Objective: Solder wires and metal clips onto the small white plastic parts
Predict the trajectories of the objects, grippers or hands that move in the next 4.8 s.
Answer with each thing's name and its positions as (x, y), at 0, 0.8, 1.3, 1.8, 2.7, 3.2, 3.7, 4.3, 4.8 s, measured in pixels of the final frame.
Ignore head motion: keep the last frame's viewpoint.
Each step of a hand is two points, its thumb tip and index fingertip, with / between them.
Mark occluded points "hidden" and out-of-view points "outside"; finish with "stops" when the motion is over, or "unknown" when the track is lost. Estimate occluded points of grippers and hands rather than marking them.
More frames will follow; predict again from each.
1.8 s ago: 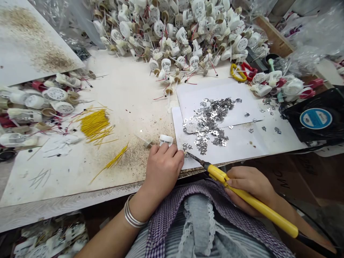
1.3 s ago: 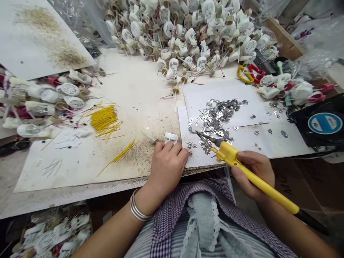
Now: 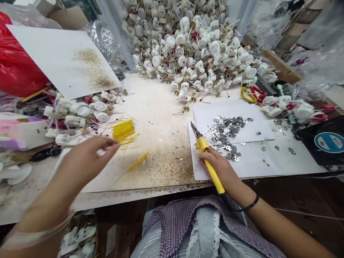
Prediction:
yellow soldering iron: (206, 158) (231, 156) (250, 189) (222, 170) (187, 145) (204, 155) (238, 194) (240, 183) (210, 153)
white plastic part with wires: (182, 95) (170, 132) (181, 143) (181, 143) (180, 152) (190, 159) stops
left hand: (119, 146)/(117, 147) (173, 139)/(172, 141) (195, 163)/(193, 166) (194, 163)/(192, 167) (183, 179)/(192, 177) (184, 166)/(184, 169) (184, 166)/(185, 171) stops
right hand: (204, 163)/(197, 159) (224, 163)/(222, 158) (246, 192)/(246, 186) unknown

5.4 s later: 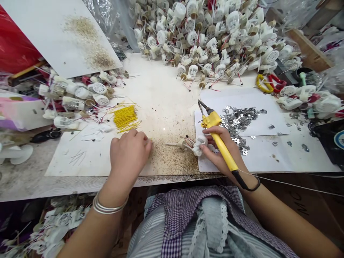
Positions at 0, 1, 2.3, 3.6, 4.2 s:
yellow soldering iron: (217, 136) (211, 129) (240, 175) (268, 154) (242, 144)
white plastic part with wires: (199, 145) (194, 138) (187, 141) stops
left hand: (151, 141)/(149, 144) (180, 142)/(182, 140) (180, 146)/(180, 148) (181, 146)/(180, 148) (184, 146)/(181, 148)
right hand: (202, 147)/(205, 134) (196, 138)/(201, 124) (232, 176)/(236, 164) (259, 154)/(272, 142) (232, 145)/(229, 139)

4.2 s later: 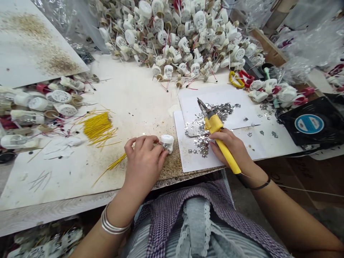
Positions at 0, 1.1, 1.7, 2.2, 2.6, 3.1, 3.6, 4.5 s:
yellow soldering iron: (220, 140) (241, 183) (233, 189) (228, 162) (211, 149) (217, 149) (214, 145) (196, 141)
white plastic part with wires: (167, 143) (170, 144) (172, 144) (172, 144) (50, 255) hidden hidden hidden
white plastic part with wires: (168, 72) (168, 72) (168, 72) (168, 72) (168, 72) (168, 72) (168, 72) (159, 106)
thin yellow wire: (161, 144) hidden hidden hidden outside hidden hidden hidden
left hand: (165, 151)/(163, 153) (184, 160)/(182, 161) (185, 158)/(182, 162) (184, 160)/(182, 162) (23, 254)/outside (25, 246)/(34, 253) (91, 171)/(95, 171) (155, 125)/(155, 127)
right hand: (211, 143)/(208, 138) (236, 186)/(238, 180) (230, 193)/(226, 187) (221, 169)/(220, 160) (203, 153)/(201, 148) (205, 152)/(205, 144) (204, 147)/(204, 143) (189, 147)/(188, 139)

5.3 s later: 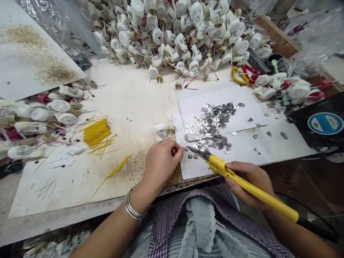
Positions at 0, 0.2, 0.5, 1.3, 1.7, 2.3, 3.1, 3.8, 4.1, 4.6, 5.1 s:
yellow soldering iron: (232, 176) (230, 179) (231, 179) (184, 140) (172, 131) (178, 155) (214, 195) (220, 180) (206, 162) (181, 149) (187, 145)
white plastic part with wires: (160, 132) (161, 132) (161, 132) (156, 147) (148, 142) (164, 164) (166, 163) (166, 163) (166, 163) (167, 160) (170, 154)
small metal clip: (187, 148) (187, 148) (187, 148) (161, 165) (159, 159) hidden hidden hidden hidden hidden hidden
left hand: (181, 149)/(179, 153) (180, 149)/(179, 153) (181, 149)/(179, 154) (155, 166)/(155, 172) (151, 162)/(152, 164) (156, 176)/(158, 177) (159, 168)/(161, 173) (160, 168)/(161, 172) (160, 168)/(160, 173) (128, 168)/(130, 162) (120, 169)/(122, 169)
right hand: (227, 177)/(228, 169) (224, 180)/(222, 175) (226, 181)/(221, 173) (177, 150)/(170, 139) (162, 142)/(159, 130) (173, 161)/(165, 154) (211, 194)/(203, 191) (216, 182)/(215, 172) (198, 166)/(195, 154) (173, 157)/(168, 146) (177, 152)/(175, 140)

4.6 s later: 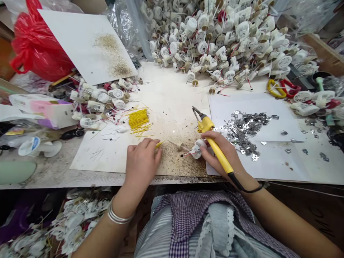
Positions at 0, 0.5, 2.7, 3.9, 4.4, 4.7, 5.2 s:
yellow soldering iron: hidden hidden hidden (105, 191) (107, 195) (108, 196) (135, 194)
left hand: (162, 150)/(162, 145) (154, 149)/(155, 150) unknown

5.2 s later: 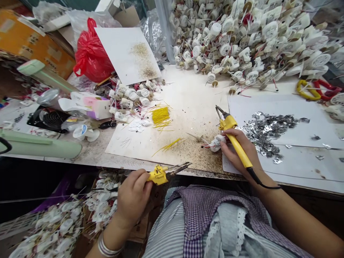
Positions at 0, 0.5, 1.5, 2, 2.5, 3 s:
yellow soldering iron: (157, 176) (161, 170) (162, 178) (172, 172) stops
left hand: (146, 177)/(149, 176) (153, 176)/(158, 170) (153, 181)/(156, 176) (170, 180)/(170, 167) (176, 186)/(173, 165) (168, 181)/(173, 164)
right hand: (221, 143)/(223, 133) (222, 143)/(223, 134) (219, 149)/(219, 140) stops

